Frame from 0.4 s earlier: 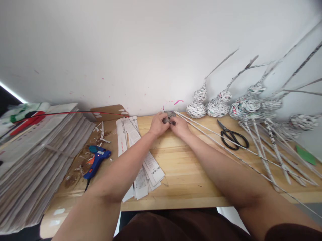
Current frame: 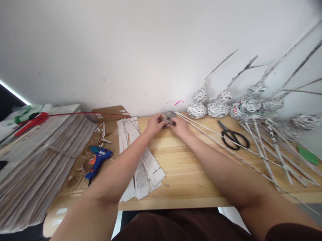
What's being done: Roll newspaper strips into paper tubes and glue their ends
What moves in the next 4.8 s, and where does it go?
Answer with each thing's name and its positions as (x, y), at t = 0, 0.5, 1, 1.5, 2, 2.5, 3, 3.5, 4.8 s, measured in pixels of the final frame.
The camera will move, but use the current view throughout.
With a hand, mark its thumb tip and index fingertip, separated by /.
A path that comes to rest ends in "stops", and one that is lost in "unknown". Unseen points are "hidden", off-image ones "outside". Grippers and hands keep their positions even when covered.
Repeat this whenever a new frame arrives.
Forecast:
left hand: (167, 122)/(165, 121) (167, 121)/(165, 125) (163, 120)/(163, 118) (162, 120)/(160, 123) (161, 118)/(159, 120) (166, 128)/(168, 128) (170, 130)/(173, 131) (162, 119)/(163, 119) (163, 128)/(162, 120)
right hand: (167, 124)/(169, 125) (167, 126)/(169, 126) (169, 135)/(169, 124) (171, 121)/(171, 122) (173, 117)/(172, 120) (170, 125)/(168, 125) (170, 125)/(168, 124) (173, 121)/(171, 117) (171, 123)/(169, 119)

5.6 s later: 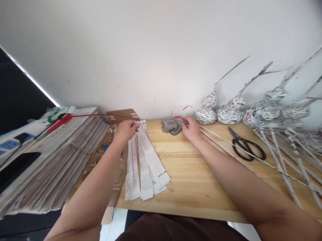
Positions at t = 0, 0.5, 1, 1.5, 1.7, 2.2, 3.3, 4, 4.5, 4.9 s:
newspaper strip with green print: hidden hidden (148, 159) (149, 159) (146, 162) (143, 153) (165, 191) (153, 190) (148, 195) (149, 194)
plain newspaper strip: hidden hidden hidden hidden hidden hidden (156, 148) (157, 144) (140, 151) (143, 152)
left hand: (139, 125)/(138, 129) (138, 142)/(135, 134) (137, 144)/(139, 137) (147, 161)/(150, 154) (145, 156)/(147, 154) (139, 144)/(141, 139) (149, 236)/(162, 233) (139, 216)/(146, 204) (139, 154)/(136, 147) (130, 167)/(132, 154)
right hand: (182, 123)/(180, 119) (170, 134)/(165, 133) (153, 161)/(148, 159) (153, 153)/(153, 154) (153, 154)/(150, 155) (149, 152)/(156, 170) (155, 143)/(155, 145) (156, 140)/(158, 141) (156, 138)/(159, 145) (160, 140)/(160, 141)

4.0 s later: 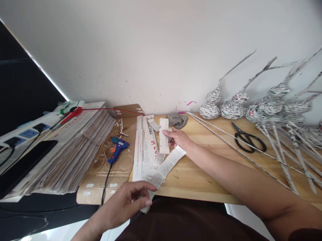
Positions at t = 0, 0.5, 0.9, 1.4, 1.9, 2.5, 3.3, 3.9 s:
newspaper strip with green print: (161, 174) (157, 179) (157, 179) (156, 179) (158, 179) (157, 180) (155, 168) (154, 166)
plain newspaper strip: (164, 136) (148, 141) (150, 142) (152, 145) (155, 134) (141, 141) (137, 148) (137, 139)
left hand: (149, 196)/(155, 187) (146, 144)/(143, 139) (138, 156)/(140, 146) (155, 138)/(150, 133) (154, 133)/(152, 124) (142, 139)/(137, 130) (117, 230)/(130, 219) (132, 157)/(130, 157)
right hand: (163, 132)/(164, 133) (163, 130)/(165, 136) (166, 132)/(166, 133) (164, 135)/(162, 134) (165, 135)/(162, 134) (165, 134)/(162, 134) (166, 132)/(165, 131) (162, 144)/(158, 140)

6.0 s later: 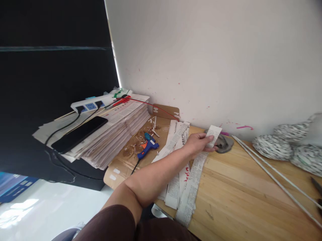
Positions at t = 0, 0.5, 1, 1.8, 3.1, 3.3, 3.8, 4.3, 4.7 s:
crumpled grey cloth: (224, 143) (224, 143) (220, 141) (229, 138) (246, 135) stops
left hand: (214, 137)/(217, 139) (215, 134)/(214, 136) (217, 136)/(215, 138) (221, 140)/(219, 143) (223, 142)/(219, 147) (223, 143)/(220, 148) (225, 146)/(221, 149) (225, 147)/(222, 149) (228, 150)/(223, 152)

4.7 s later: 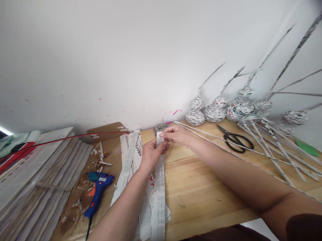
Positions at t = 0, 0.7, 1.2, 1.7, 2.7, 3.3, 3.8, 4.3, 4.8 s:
newspaper strip with green print: (159, 185) (158, 186) (159, 185) (160, 186) (162, 183) (161, 181) (162, 178) (161, 176) (163, 175)
left hand: (168, 141)/(168, 142) (168, 141)/(170, 142) (170, 142)/(171, 144) (171, 143)/(173, 145) (174, 145)/(176, 148) stops

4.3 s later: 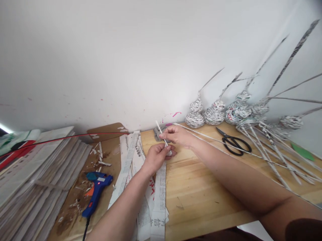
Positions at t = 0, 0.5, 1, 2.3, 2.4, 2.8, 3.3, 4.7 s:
newspaper strip with green print: (160, 177) (162, 176) (162, 174) (164, 171) stops
right hand: (160, 136)/(162, 138) (160, 139)/(161, 143) (161, 137)/(166, 138) (162, 138)/(166, 139) (162, 136)/(165, 138) (162, 139)/(164, 141) (160, 136)/(159, 131) (162, 134)/(165, 136)

